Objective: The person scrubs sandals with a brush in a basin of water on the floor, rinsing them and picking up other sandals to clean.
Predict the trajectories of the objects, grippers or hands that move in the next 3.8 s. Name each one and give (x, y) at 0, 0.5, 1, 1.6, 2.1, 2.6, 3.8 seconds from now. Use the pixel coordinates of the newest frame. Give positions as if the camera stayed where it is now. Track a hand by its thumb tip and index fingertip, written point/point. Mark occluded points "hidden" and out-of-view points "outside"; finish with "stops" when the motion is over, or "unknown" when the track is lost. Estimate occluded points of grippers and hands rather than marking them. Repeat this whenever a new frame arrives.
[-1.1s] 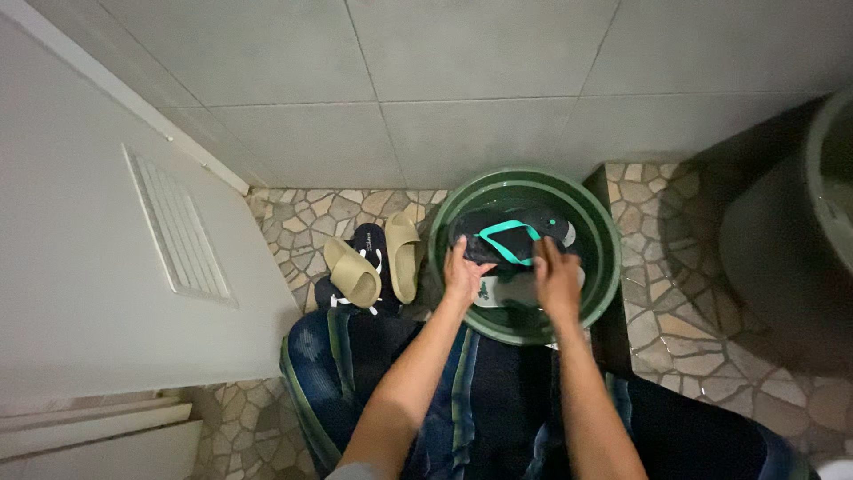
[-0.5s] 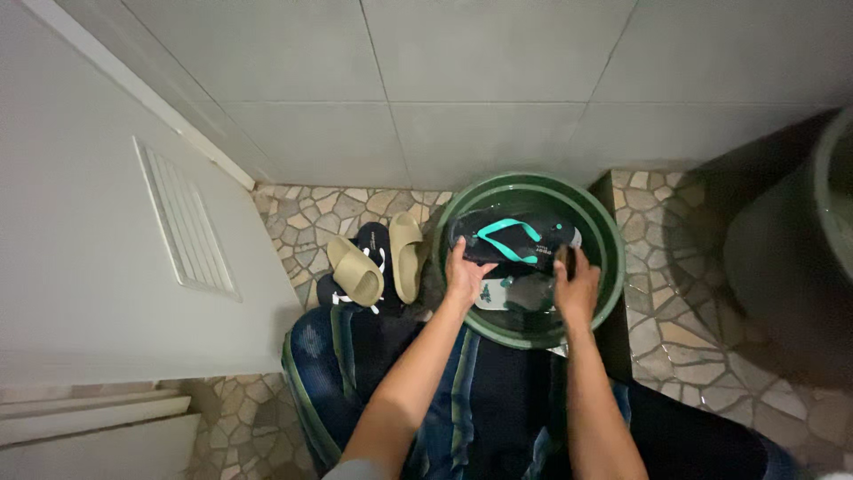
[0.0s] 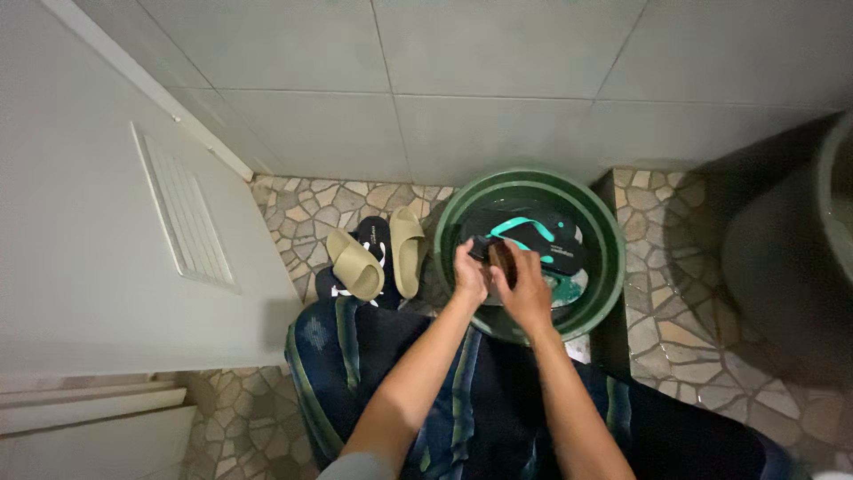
left hand: (466, 238)/(488, 235) (488, 258)/(481, 230) (475, 238)/(484, 238) (472, 238)/(494, 239) (476, 234)/(496, 240) (470, 238)/(485, 236) (468, 239)/(489, 239)

